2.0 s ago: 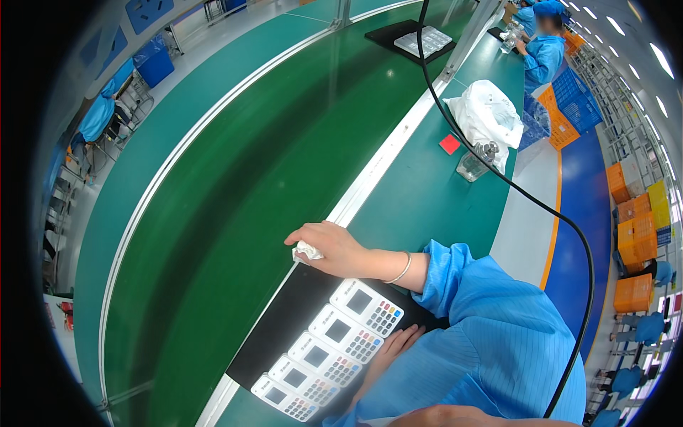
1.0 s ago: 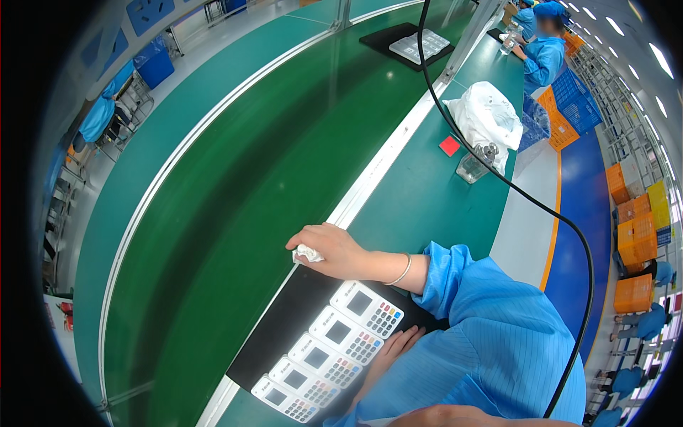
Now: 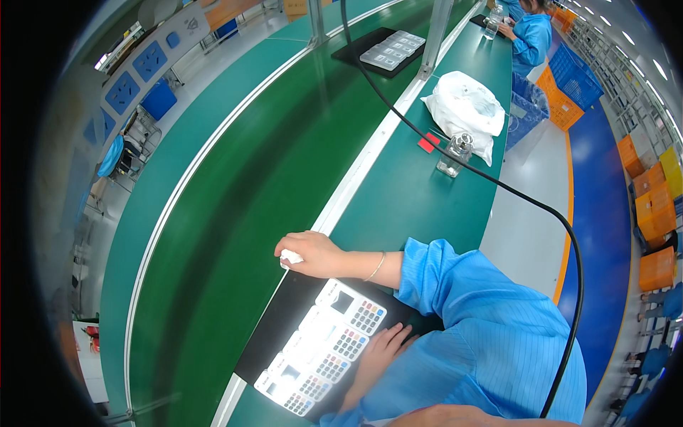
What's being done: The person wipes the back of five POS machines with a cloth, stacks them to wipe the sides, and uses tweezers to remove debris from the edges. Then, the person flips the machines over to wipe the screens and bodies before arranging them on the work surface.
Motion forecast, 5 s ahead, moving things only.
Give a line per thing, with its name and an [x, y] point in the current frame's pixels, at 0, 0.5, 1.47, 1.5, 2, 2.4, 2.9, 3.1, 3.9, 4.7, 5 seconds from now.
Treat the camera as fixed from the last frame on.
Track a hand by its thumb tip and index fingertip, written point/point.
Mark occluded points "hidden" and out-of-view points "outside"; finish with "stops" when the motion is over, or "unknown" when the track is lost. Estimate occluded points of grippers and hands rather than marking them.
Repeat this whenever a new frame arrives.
white wiping cloth: [290, 257] [288, 258] [358, 216] [358, 215] [362, 211] [354, 231] [300, 285] [294, 254] [356, 117] [346, 111] [303, 156]
black mat with five POS machines: [315, 346] [314, 347] [303, 345] [305, 344] [310, 346] [233, 321] [189, 340] [187, 337] [185, 354] stops
black mat: [381, 51] [381, 51] [381, 51] [381, 51] [381, 51] [381, 51] [381, 51] [381, 51] [373, 85] [374, 77] [349, 103]
white and grey POS machine: hidden hidden hidden hidden hidden hidden hidden hidden [361, 91] [350, 88] [310, 121]
white and grey POS machine: hidden hidden hidden hidden hidden hidden hidden hidden [373, 84] [366, 82] [331, 112]
white and grey POS machine: hidden hidden hidden hidden hidden hidden hidden hidden [385, 79] [381, 76] [352, 103]
white and grey POS machine: hidden hidden hidden hidden hidden hidden hidden hidden hidden [389, 69] [362, 96]
white and grey POS machine: hidden hidden hidden hidden hidden hidden hidden hidden hidden [405, 65] [385, 87]
left hand: [404, 355]/[415, 331] [390, 345]/[396, 325] [361, 371]/[331, 380] [360, 371]/[329, 380] [365, 362]/[331, 374] [274, 347]/[243, 351] [216, 365]/[200, 368] [217, 368]/[205, 366] [253, 363]/[233, 358] stops
right hand: [283, 262]/[281, 254] [280, 259]/[275, 252] [349, 213]/[342, 208] [351, 211]/[344, 206] [353, 207]/[346, 203] [347, 227]/[340, 223] [294, 288]/[286, 283] [287, 256]/[283, 254] [368, 105]/[377, 105] [355, 99]/[355, 100] [308, 139]/[311, 138]

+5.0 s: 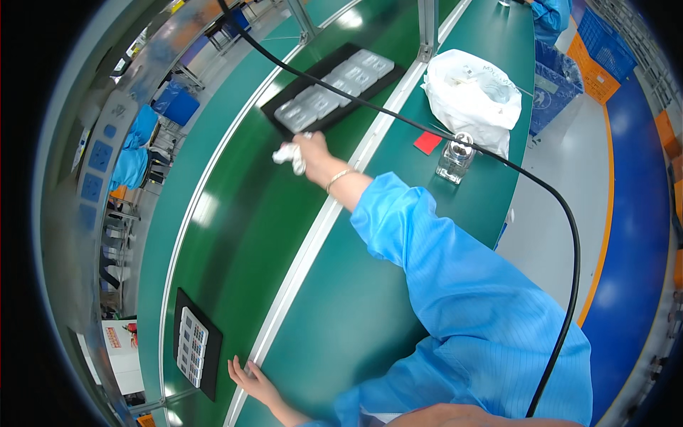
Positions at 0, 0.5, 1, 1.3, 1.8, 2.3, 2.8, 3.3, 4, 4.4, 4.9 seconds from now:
white wiping cloth: [289, 156] [346, 347] [370, 400] [388, 294] [391, 308] [402, 216] stops
black mat: [331, 89] [279, 281] [312, 352] stops
white and grey POS machine: [296, 115] [298, 314] [313, 411] [313, 411] [290, 403] [287, 405] [299, 396] [289, 405] [289, 405] [289, 405] [293, 399]
white and grey POS machine: [317, 101] [293, 291] [300, 392] stops
white and grey POS machine: [337, 88] [291, 263] [314, 377] stops
white and grey POS machine: [355, 76] [283, 241] [313, 373] stops
white and grey POS machine: [372, 63] [270, 231] [330, 355] [330, 355] [330, 355] [330, 355] [343, 335] [341, 338] [341, 338] [341, 338] [349, 329]
left hand: [246, 363]/[235, 356] [253, 356]/[240, 348] [228, 389]/[224, 377] [294, 423]/[288, 416] [353, 399]/[300, 389] [360, 400]/[316, 387] [355, 398]/[299, 398] outside/[293, 403] outside/[289, 401] outside/[288, 402] [340, 399]/[297, 384]
right hand: [293, 136]/[300, 134] [325, 331]/[320, 327] [358, 400]/[349, 398] [368, 289]/[349, 286] [373, 307]/[354, 307] [372, 325]/[348, 306] [389, 349]/[354, 305] [358, 257]/[346, 249] [355, 267]/[337, 259] [361, 275]/[337, 276] [387, 343]/[349, 332]

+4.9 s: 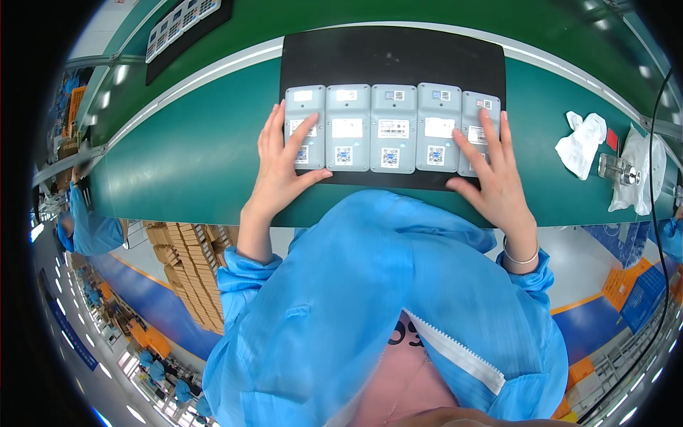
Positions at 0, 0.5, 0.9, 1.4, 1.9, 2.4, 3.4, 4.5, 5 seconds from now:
white and grey POS machine: [305, 127] [343, 117] [353, 119] [401, 116] [398, 121] [405, 115] [385, 96] [402, 78] [322, 82]
white and grey POS machine: [348, 127] [353, 132] [356, 132] [369, 135] [384, 139] [402, 143] [386, 120] [397, 99] [334, 104]
white and grey POS machine: [393, 129] [393, 129] [393, 129] [390, 158] [388, 185] [385, 211] [374, 189] [385, 154] [344, 161]
white and grey POS machine: [439, 127] [431, 131] [397, 132] [396, 151] [394, 171] [393, 192] [382, 168] [389, 135] [341, 143]
white and grey POS machine: [480, 135] [450, 123] [429, 123] [419, 137] [408, 152] [398, 167] [389, 143] [392, 119] [345, 124]
left hand: [325, 177]/[314, 116] [376, 170]/[359, 105] [383, 174]/[365, 103] [428, 175]/[409, 98] [358, 121]/[370, 85] [360, 167]/[374, 97] [338, 132]/[357, 77] [291, 78]/[344, 48] [331, 170]/[337, 75]
right hand: [455, 180]/[458, 134] [431, 170]/[433, 122] [409, 181]/[416, 121] [412, 135]/[439, 85] [386, 156]/[418, 109] [384, 176]/[446, 103] [403, 161]/[426, 86] [408, 169]/[445, 82] [360, 191]/[345, 55]

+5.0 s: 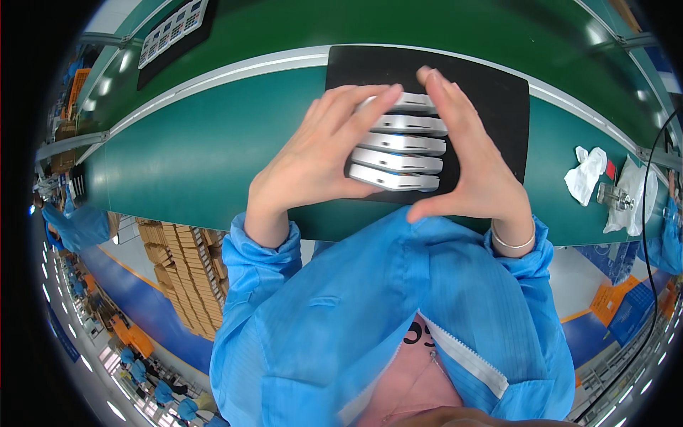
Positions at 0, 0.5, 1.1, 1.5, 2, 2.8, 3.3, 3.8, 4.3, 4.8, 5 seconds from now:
white wiping cloth: [585, 175] [585, 175] [585, 175] [585, 175] [585, 175] [585, 175] [585, 175] [585, 175] [587, 165] [570, 174] [480, 144]
white and grey POS machine: [400, 102] [359, 102] [378, 129] [377, 129] [377, 137] [347, 123] [348, 127] [351, 127] [350, 126] [357, 124] [357, 124]
white and grey POS machine: [402, 125] [366, 117] [398, 131] [399, 132] [405, 137] [403, 135] stops
white and grey POS machine: [394, 179] [380, 166] [433, 166] [437, 180] [494, 162] [510, 164] stops
white and grey POS machine: [397, 162] [375, 149] [419, 149] [427, 155] [439, 167] [481, 152] stops
white and grey POS machine: [400, 144] [370, 134] [410, 141] [413, 142] [423, 151] [432, 154] [441, 147] stops
left hand: [373, 185]/[403, 96] [364, 176]/[326, 105] [384, 193]/[346, 126] [383, 182]/[349, 120] [377, 188]/[389, 91] [387, 195]/[427, 111] [348, 178]/[322, 109] [349, 178]/[320, 111] [346, 176]/[317, 107] [370, 193]/[372, 156] [428, 222]/[446, 201]
right hand: [408, 210]/[423, 80] [451, 158]/[468, 118] [440, 186]/[477, 113] [412, 211]/[461, 132] [445, 201]/[500, 118] [408, 193]/[435, 111] [543, 167]/[552, 148] [528, 162]/[527, 149] [577, 167]/[577, 167] [592, 172]/[586, 169] [472, 150]/[480, 137]

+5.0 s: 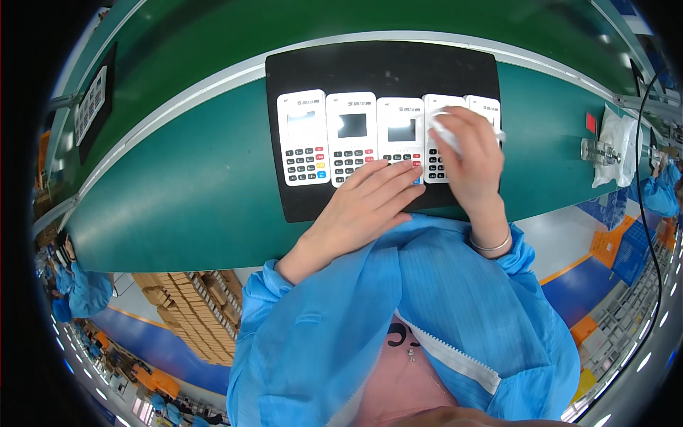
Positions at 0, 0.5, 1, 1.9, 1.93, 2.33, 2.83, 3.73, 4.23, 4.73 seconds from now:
white wiping cloth: [446, 130] [469, 109] [512, 163] [500, 119] [501, 120] [494, 146] [413, 133] [446, 121] [493, 39] [464, 38]
black mat: [384, 128] [384, 128] [384, 128] [384, 128] [384, 128] [384, 128] [384, 128] [384, 128] [384, 128] [344, 109]
white and grey POS machine: [303, 138] [303, 138] [303, 138] [303, 138] [303, 138] [303, 138] [303, 138] [303, 138] [303, 138] [257, 115]
white and grey POS machine: [352, 139] [352, 139] [352, 139] [352, 139] [352, 139] [352, 139] [352, 139] [352, 139] [352, 139] [299, 116]
white and grey POS machine: [486, 130] [486, 130] [486, 130] [486, 130] [486, 130] [486, 130] [486, 130] [486, 130] [486, 130] [433, 116]
white and grey POS machine: [440, 140] [440, 140] [440, 140] [440, 140] [440, 140] [440, 140] [440, 140] [440, 140] [440, 140] [385, 118]
white and grey POS machine: [401, 142] [401, 142] [401, 142] [401, 142] [401, 142] [401, 142] [401, 142] [401, 142] [401, 142] [336, 121]
left hand: [405, 218]/[421, 194] [407, 221]/[423, 198] [414, 221]/[425, 198] [399, 213]/[410, 196] [398, 213]/[410, 196] [401, 211]/[411, 196] [406, 212]/[417, 196] [407, 225]/[423, 213] [388, 222]/[399, 206] [344, 207]/[347, 188]
right hand: [439, 134]/[446, 119] [473, 122]/[467, 103] [536, 139]/[527, 124] [504, 134]/[503, 118] [501, 135]/[499, 118] [488, 154]/[487, 141] [415, 153]/[401, 132] [486, 101]/[474, 91] [499, 28]/[496, 20] [469, 30]/[461, 17]

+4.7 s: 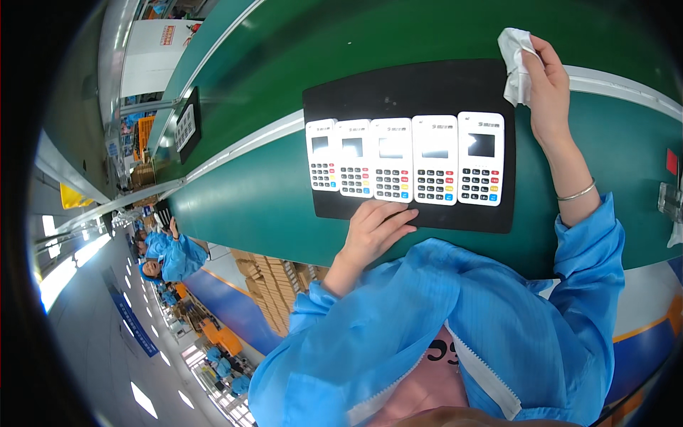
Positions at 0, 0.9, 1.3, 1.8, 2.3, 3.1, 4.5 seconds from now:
white wiping cloth: [516, 64] [510, 62] [507, 65] [510, 66] [608, 58] hidden [589, 68]
left hand: [410, 231]/[412, 215] [412, 223]/[416, 201] [410, 222]/[414, 199] [406, 219]/[412, 198] [405, 218]/[410, 196] [376, 197]/[363, 181] [318, 159]/[310, 141]
right hand: [526, 51]/[518, 35] [515, 50]/[505, 39] [511, 53]/[503, 39] [536, 28]/[524, 25] [630, 44]/[612, 29] [638, 53]/[628, 42] [589, 31]/[577, 46]

